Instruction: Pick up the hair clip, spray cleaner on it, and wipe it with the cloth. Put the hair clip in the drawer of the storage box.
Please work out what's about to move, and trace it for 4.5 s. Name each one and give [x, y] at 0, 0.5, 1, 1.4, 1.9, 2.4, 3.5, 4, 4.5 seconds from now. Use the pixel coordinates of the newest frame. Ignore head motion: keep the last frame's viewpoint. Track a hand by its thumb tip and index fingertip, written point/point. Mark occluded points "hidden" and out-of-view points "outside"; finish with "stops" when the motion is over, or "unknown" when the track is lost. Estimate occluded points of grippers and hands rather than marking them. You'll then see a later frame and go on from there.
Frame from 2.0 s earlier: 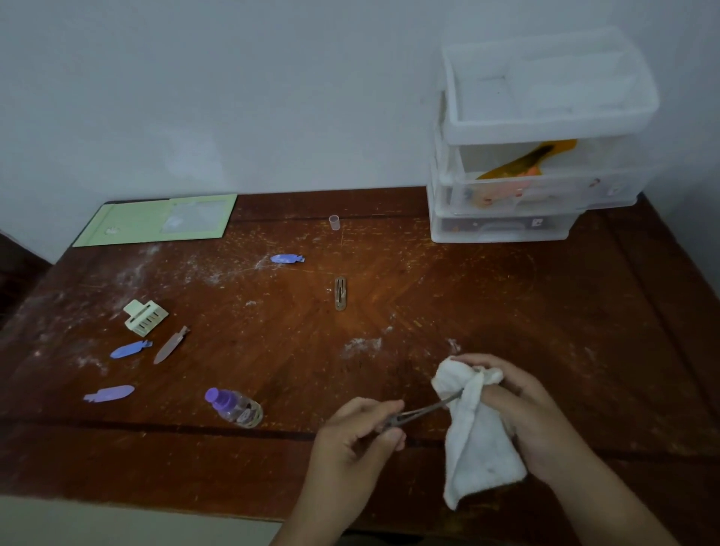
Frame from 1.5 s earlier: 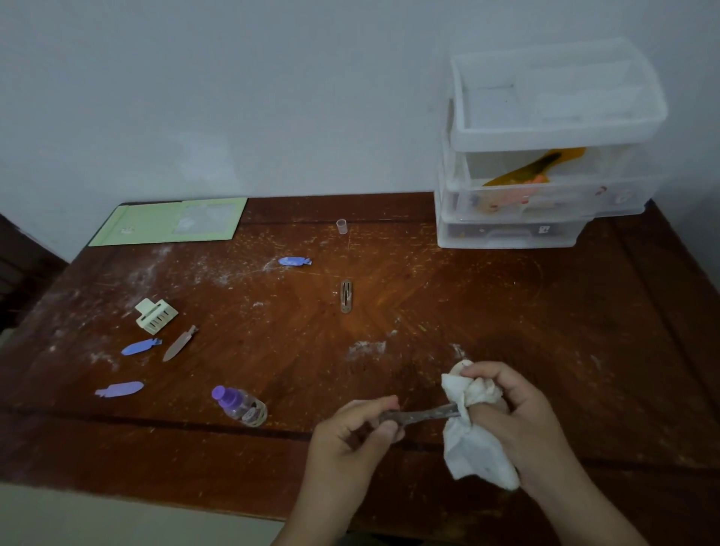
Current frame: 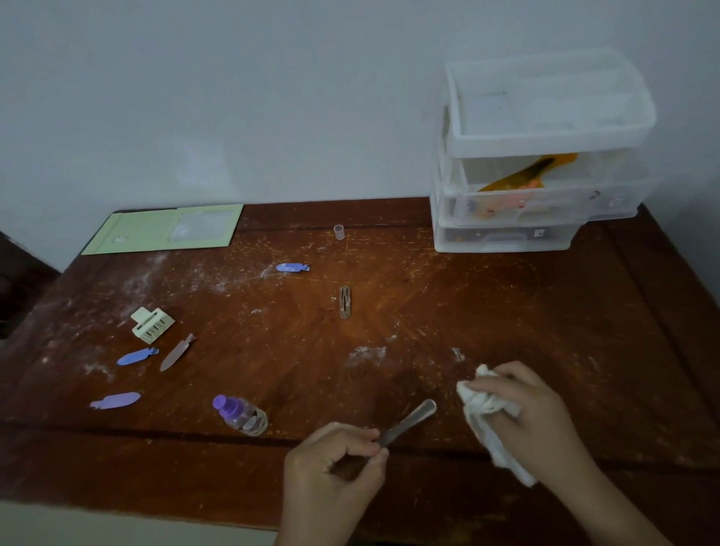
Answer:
dark gray hair clip: [405, 424] [401, 417] [366, 409] [402, 438] [423, 438] [432, 442] [483, 232] [546, 184] hidden
white cloth: [486, 417] [452, 451] [445, 441] [430, 433] [478, 408] [464, 452] [476, 412] stops
left hand: [391, 454]/[390, 448] [383, 416]/[371, 386] [374, 405]/[397, 416] [402, 441]/[411, 490] [425, 438]/[438, 472] [427, 450]/[443, 486] [477, 237]/[491, 242] [541, 174]/[536, 174] [436, 203]/[439, 187]
right hand: [471, 399]/[449, 388] [424, 435]/[431, 418] [425, 432]/[423, 420] [422, 428]/[392, 413] [452, 386]/[462, 376] [436, 398]/[435, 402] [578, 215]/[589, 206] [568, 191]/[579, 199] [509, 227]/[527, 211]

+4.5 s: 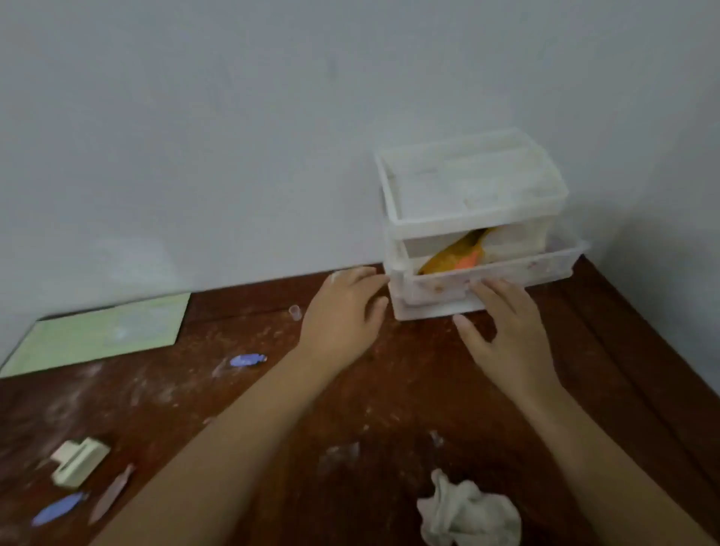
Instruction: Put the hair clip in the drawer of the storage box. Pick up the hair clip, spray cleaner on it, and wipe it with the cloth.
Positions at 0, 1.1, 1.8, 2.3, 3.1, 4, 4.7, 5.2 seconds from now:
white cloth: [468, 516] [468, 516] [468, 516] [468, 516] [468, 516] [468, 516] [380, 540] outside
lavender hair clip: hidden outside outside outside outside outside [338, 545] outside
left hand: [381, 295]/[383, 275] outside outside outside outside [133, 519]/[112, 525] [349, 513]/[352, 512] [399, 536]/outside
right hand: [458, 311]/[473, 288] outside outside outside outside [311, 520]/[348, 483] [361, 535]/[363, 486] [424, 505]/[416, 487]

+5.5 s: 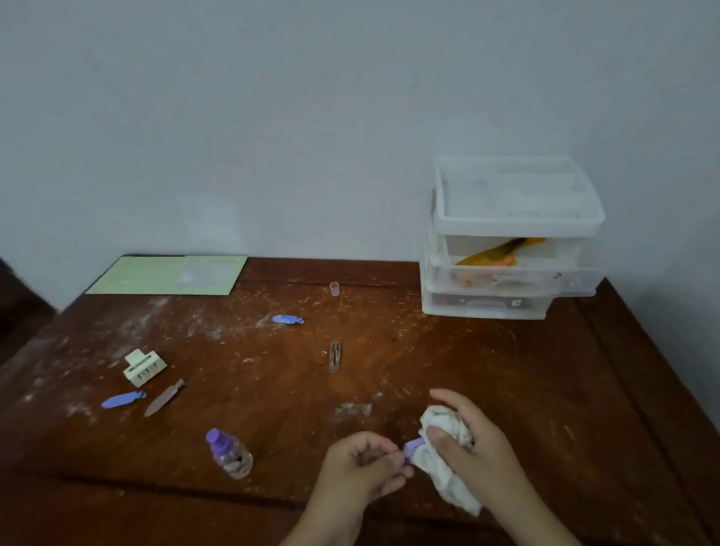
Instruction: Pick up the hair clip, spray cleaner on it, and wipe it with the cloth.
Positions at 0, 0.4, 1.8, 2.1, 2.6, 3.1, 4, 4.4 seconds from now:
white cloth: [446, 456] [429, 396] [378, 417] [421, 397] [443, 388] [436, 418] [406, 460] [448, 440]
lavender hair clip: [413, 449] [399, 389] [372, 381] [381, 397] [391, 403] [386, 410] [380, 456] [389, 472]
left hand: [401, 458]/[400, 458] [385, 392]/[388, 386] [354, 406]/[362, 404] [363, 416]/[370, 413] [368, 418]/[377, 415] [361, 424]/[366, 421] [380, 449]/[378, 480] [386, 480]/[396, 483]
right hand: [421, 422]/[424, 402] [410, 383]/[411, 361] [373, 399]/[356, 397] [423, 385]/[403, 374] [439, 391]/[421, 367] [423, 409]/[404, 392] [383, 449]/[367, 413] [438, 402]/[426, 379]

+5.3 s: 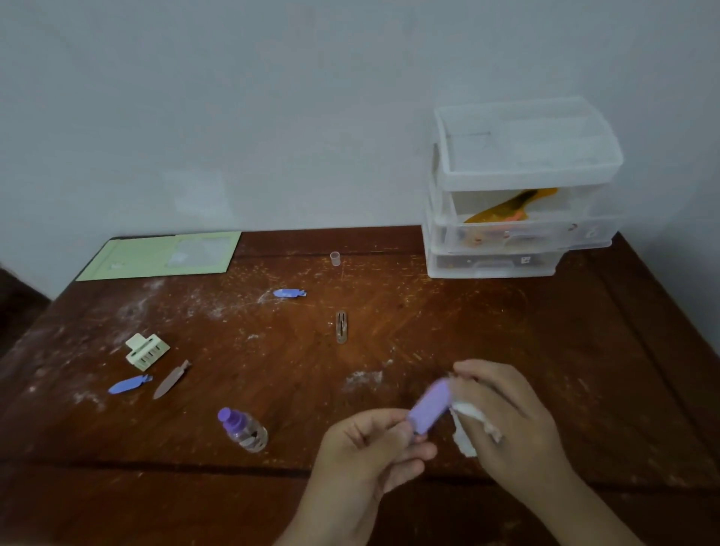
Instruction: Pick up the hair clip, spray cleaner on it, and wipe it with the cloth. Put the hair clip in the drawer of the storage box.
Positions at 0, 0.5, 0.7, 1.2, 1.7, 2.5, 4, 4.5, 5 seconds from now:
white cloth: [470, 426] [414, 428] [421, 423] [418, 416] [454, 430] [456, 402] [478, 423] stops
lavender hair clip: [429, 406] [404, 418] [395, 423] [392, 413] [400, 405] [402, 415] [422, 340] [546, 191] hidden
left hand: [410, 426]/[430, 433] [393, 409]/[427, 414] [396, 416]/[419, 423] [397, 409]/[419, 414] [379, 400]/[404, 399] [406, 404]/[417, 413] [421, 353]/[429, 343] [539, 195]/[540, 200] [540, 207]/[534, 208]
right hand: [455, 389]/[447, 373] [404, 412]/[393, 394] [415, 392]/[408, 383] [391, 377]/[392, 361] [418, 390]/[421, 375] [435, 385]/[420, 346] [492, 335]/[490, 321] [572, 221]/[575, 224] [557, 238]/[578, 224]

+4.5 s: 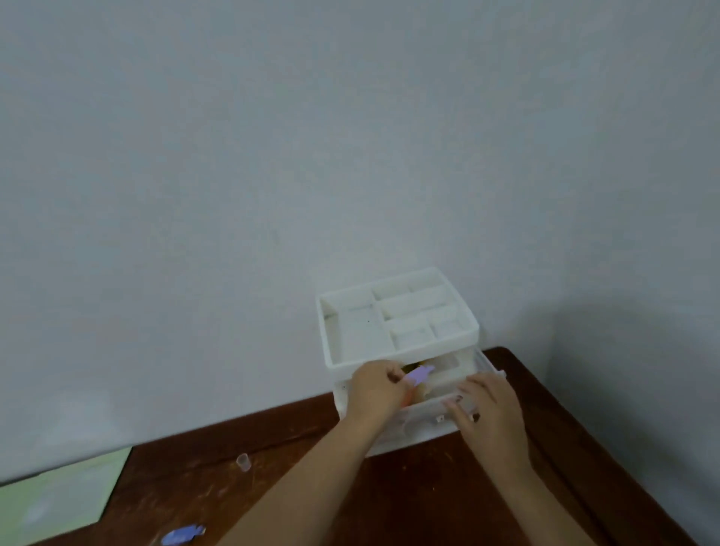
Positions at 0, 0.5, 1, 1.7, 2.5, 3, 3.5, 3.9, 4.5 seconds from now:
left hand: [414, 377]/[412, 391] [419, 388]/[419, 383] outside outside outside outside outside outside outside
right hand: [452, 397]/[459, 392] [450, 406]/[462, 390] outside outside outside outside outside outside outside

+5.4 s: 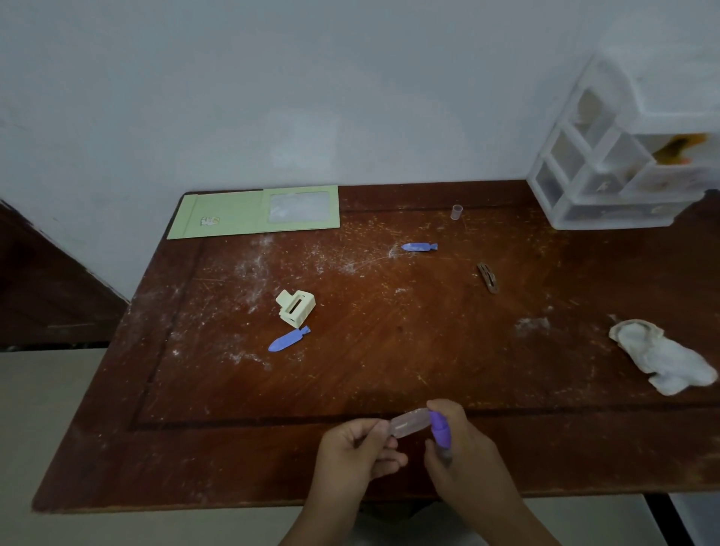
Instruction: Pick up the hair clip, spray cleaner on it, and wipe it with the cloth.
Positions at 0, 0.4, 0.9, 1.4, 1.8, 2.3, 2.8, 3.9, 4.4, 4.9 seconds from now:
white cloth: [664, 357] [664, 357] [664, 357] [664, 357] [640, 351] [671, 383] [709, 369] outside [716, 376] outside
small spray bottle with purple top: [442, 436] [448, 422] [463, 394] stops
dusty pink hair clip: [408, 423] [410, 419] [399, 391] [505, 300] [613, 338] [636, 354] [660, 372] [671, 366] [691, 379] [684, 380]
left hand: [385, 420]/[400, 425] [387, 419]/[401, 422] [386, 407]/[397, 404] [489, 322]/[510, 314] [597, 350]/[612, 347] [642, 377]/[682, 396] [640, 368]/[680, 379] [647, 375]/[668, 363] [662, 384]/outside [662, 387]/[709, 385]
right hand: [419, 432]/[416, 385] [424, 425]/[427, 381] [439, 400]/[444, 358] [600, 359]/[573, 339] [645, 346]/[640, 335] [678, 382]/[621, 353] [709, 361]/[674, 339] [713, 363]/[703, 344] [697, 369]/[676, 352] [719, 372]/[695, 321]

